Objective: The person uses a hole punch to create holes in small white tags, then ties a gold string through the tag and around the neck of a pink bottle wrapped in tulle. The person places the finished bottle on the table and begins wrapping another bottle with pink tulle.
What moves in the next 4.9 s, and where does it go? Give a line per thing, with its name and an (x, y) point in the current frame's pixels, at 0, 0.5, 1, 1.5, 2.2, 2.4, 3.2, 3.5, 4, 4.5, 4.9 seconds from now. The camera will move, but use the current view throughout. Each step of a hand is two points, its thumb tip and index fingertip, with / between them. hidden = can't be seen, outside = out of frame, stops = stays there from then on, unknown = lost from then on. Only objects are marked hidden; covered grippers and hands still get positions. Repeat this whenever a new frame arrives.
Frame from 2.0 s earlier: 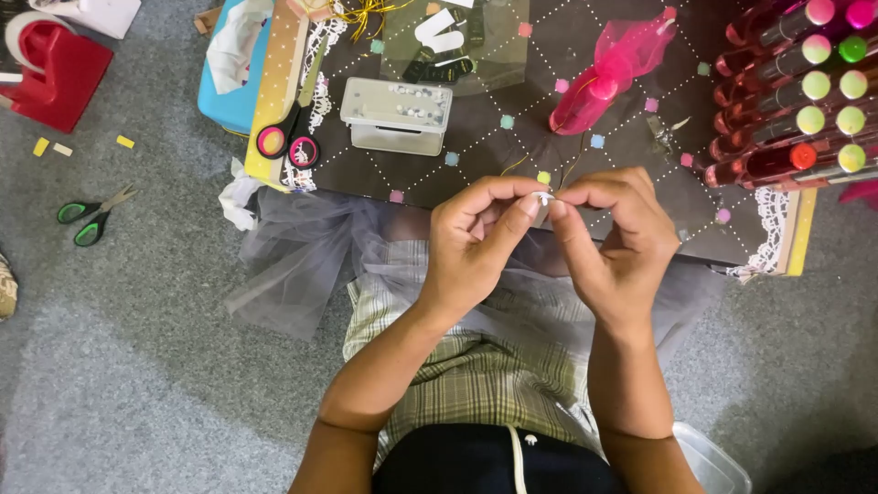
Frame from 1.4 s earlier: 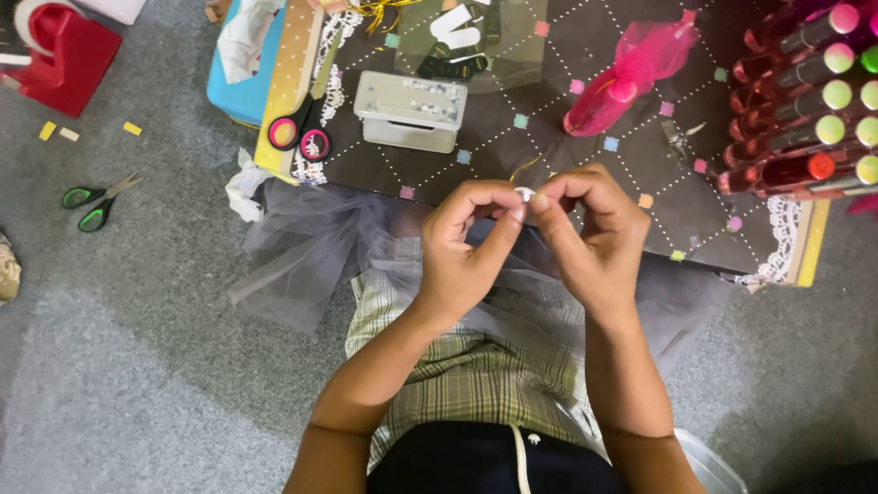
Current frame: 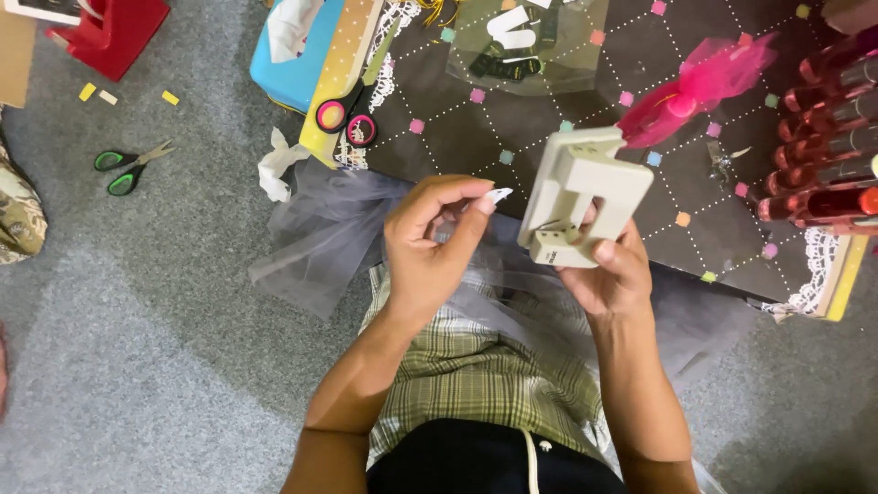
white hole punch: (584, 196) (606, 257) (602, 286) (610, 297) (657, 284) (660, 289) (646, 297) (648, 299) (654, 302) stops
small black and white tag: (497, 196) (558, 230) hidden hidden (561, 258) (571, 268) (578, 248) (584, 251) (586, 255) stops
left hand: (487, 199)/(485, 186) (536, 233)/(556, 226) (556, 259)/(569, 265) (540, 261)/(553, 277) (548, 284)/(564, 251) (550, 264)/(569, 254) (581, 262)/(606, 257) (588, 267)/(612, 265) (590, 266)/(616, 272) (600, 271)/(623, 279) (600, 276)/(621, 280)
right hand: (595, 253)/(588, 208) (566, 301)/(638, 239) (590, 302)/(637, 305) (603, 336)/(618, 332) (678, 304)/(696, 318) (672, 315)/(689, 320) (655, 314)/(653, 331) (653, 317)/(657, 334) (661, 315)/(659, 339) stops

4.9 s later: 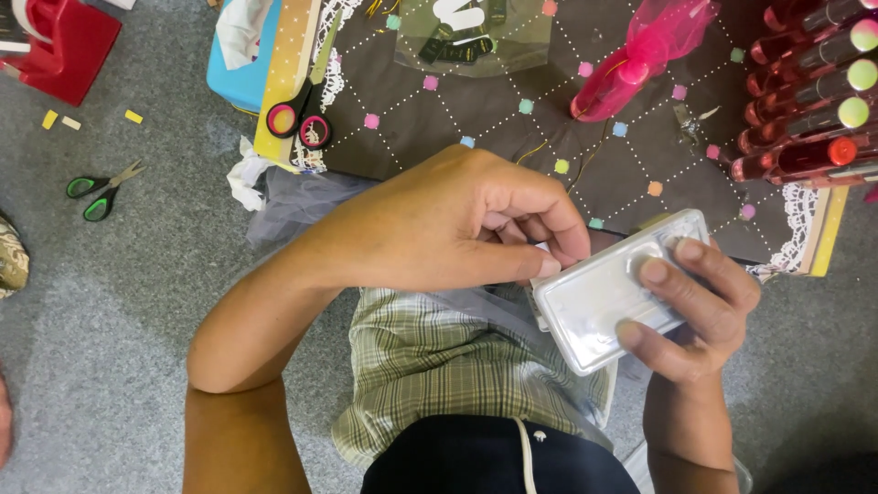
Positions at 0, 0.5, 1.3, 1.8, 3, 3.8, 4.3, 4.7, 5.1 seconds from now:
white hole punch: (620, 291) (621, 293) (617, 301) (618, 298) (571, 206) (400, 99) (409, 95) stops
small black and white tag: (542, 250) (543, 252) (541, 256) (540, 252) (486, 218) (454, 228) (467, 209) (513, 220) (525, 221)
left hand: (554, 269)/(575, 271) (555, 270)/(576, 275) (546, 271)/(576, 275) (544, 265)/(573, 269) (488, 203)/(508, 194) (437, 232)/(448, 220) (460, 228)/(461, 200) (511, 228)/(515, 215) (536, 223)/(541, 211)
right hand: (636, 293)/(631, 325) (643, 308)/(630, 331) (637, 323)/(636, 336) (638, 320)/(635, 333) (575, 231)/(602, 205) (419, 147)/(401, 73) (494, 159)/(485, 141) (541, 227)/(550, 207) (547, 223)/(565, 215)

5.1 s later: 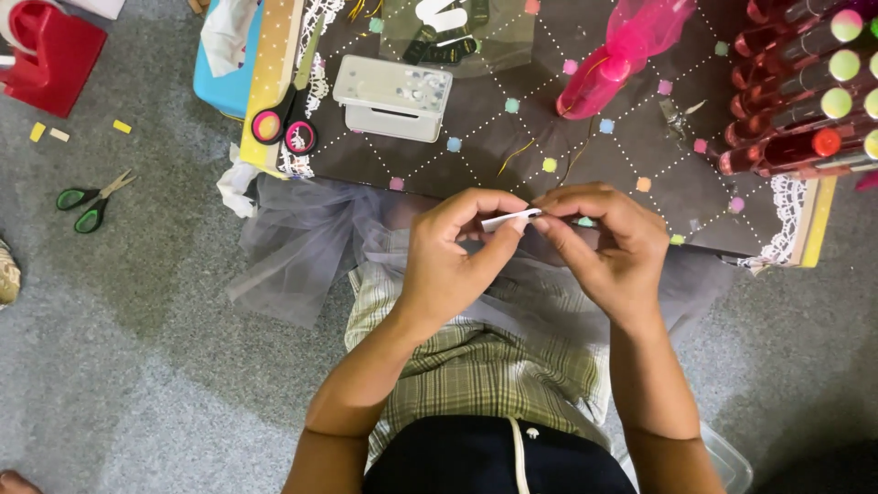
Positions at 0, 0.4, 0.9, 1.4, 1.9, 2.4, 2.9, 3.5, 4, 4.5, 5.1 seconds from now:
small black and white tag: (510, 218) (520, 215) (540, 209) (543, 204) (545, 199) (598, 160) (591, 186) (559, 210) (563, 207) (568, 188) (581, 142)
gold string: (516, 152) (516, 152) (516, 152) (516, 152) (516, 152) (516, 152) (516, 152) (549, 148) (556, 150) (562, 159) (575, 138)
left hand: (521, 220)/(525, 208) (528, 217)/(530, 208) (537, 208)/(545, 197) (542, 208)/(551, 205) (542, 194)/(554, 186) (576, 171)/(608, 153) (515, 159)/(519, 132) (551, 153)/(561, 137) (555, 149)/(565, 129) (551, 169)/(569, 142) (573, 186)/(587, 178)
right hand: (533, 220)/(549, 211) (536, 207)/(546, 209) (550, 204)/(553, 209) (557, 209)/(557, 220) (595, 241)/(591, 231) (592, 174)/(596, 164) (594, 189)/(599, 176) (564, 211)/(579, 204) (564, 209)/(584, 214) (570, 192)/(587, 197) (578, 188)/(596, 192)

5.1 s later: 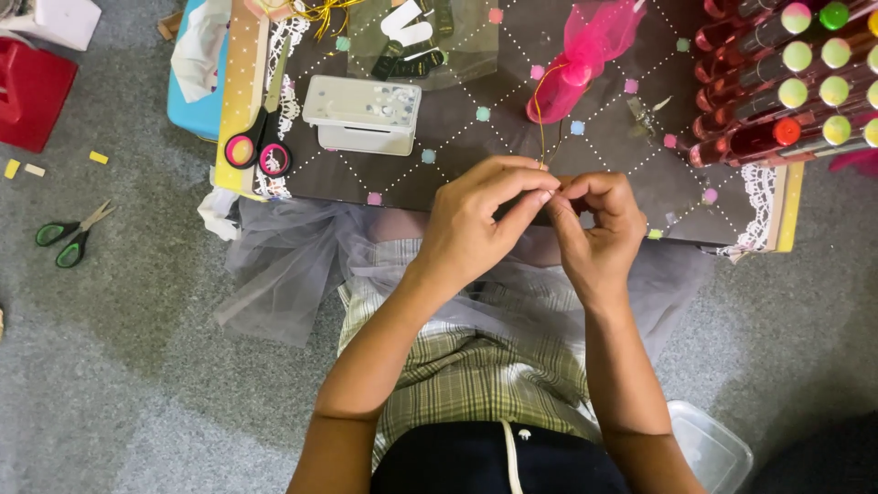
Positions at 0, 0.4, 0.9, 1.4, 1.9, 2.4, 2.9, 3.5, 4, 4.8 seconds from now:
small black and white tag: (551, 146) (558, 113) (561, 82) (553, 80) (552, 82) (548, 84) (519, 107) hidden hidden hidden
gold string: (542, 144) (541, 153) (552, 145) (545, 172) (550, 126) (568, 152) (539, 123) (541, 113) (593, 164) (557, 110)
pink bottle wrapped in tulle: (565, 84) (565, 84) (565, 84) (565, 84) (565, 84) (565, 84) (572, 77) (573, 74) (574, 71) (573, 66)
left hand: (544, 191)/(556, 183) (533, 198)/(540, 191) (541, 199)/(551, 193) (542, 197)/(552, 190) (530, 97)/(551, 75) (564, 82)/(562, 68) (555, 78)/(565, 81) (558, 73)/(570, 68) (571, 77)/(591, 76) (567, 74)/(589, 83)
right hand: (551, 191)/(569, 194) (563, 117)/(591, 123) (573, 88)/(591, 112) (561, 91)/(563, 88) (564, 91)/(569, 80) (562, 93)/(571, 73) (610, 133)/(598, 132) (595, 109)/(574, 123) (575, 116)/(584, 116) (580, 74)/(583, 63)

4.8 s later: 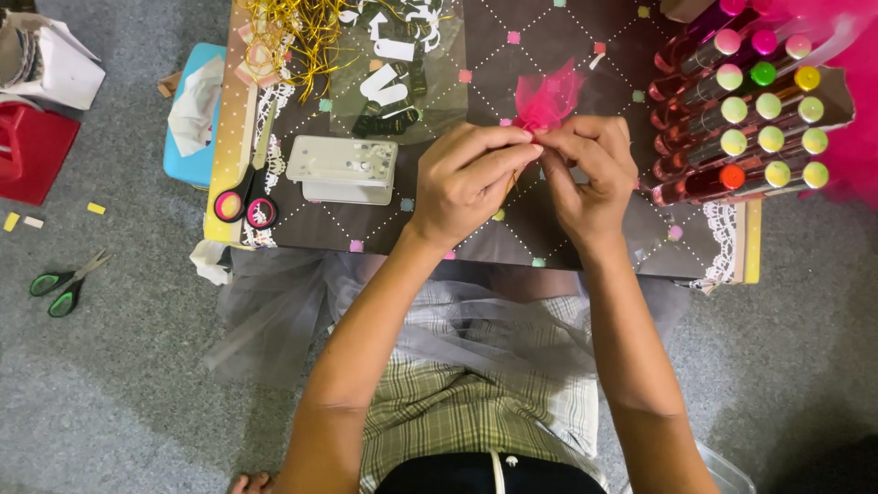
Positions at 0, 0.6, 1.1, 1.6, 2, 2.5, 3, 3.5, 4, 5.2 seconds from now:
gold string: (517, 172) (530, 159) (534, 162) (532, 157) (534, 153) (539, 148) (539, 152) (537, 151) (538, 141) (536, 154)
pink bottle wrapped in tulle: (535, 126) (536, 130) (537, 125) (537, 112) (543, 110) (546, 107) (548, 106) (546, 105) stops
left hand: (522, 142)/(541, 151) (522, 141)/(534, 148) (526, 140)/(542, 145) (530, 138)/(544, 140) (527, 141)/(543, 144) (533, 135)/(546, 138) (536, 135)/(549, 136) (535, 132)/(545, 130) (535, 130)/(544, 127) (537, 132)/(538, 124)

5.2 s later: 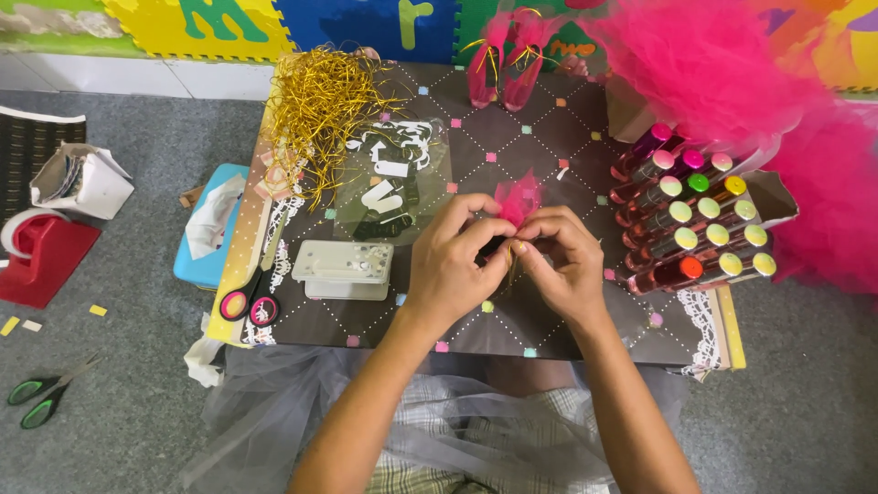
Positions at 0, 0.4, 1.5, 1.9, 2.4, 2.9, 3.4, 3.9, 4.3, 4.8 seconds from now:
gold string: (513, 255) (516, 255) (521, 244) (555, 243) (559, 248) (558, 246) (559, 252) (540, 227) (554, 226) (554, 248)
right hand: (516, 241)/(522, 235) (520, 242)/(527, 237) (520, 238)/(521, 238) (528, 233)/(539, 224) (523, 231)/(548, 236) (524, 231)/(562, 219) (525, 242)/(532, 227) stops

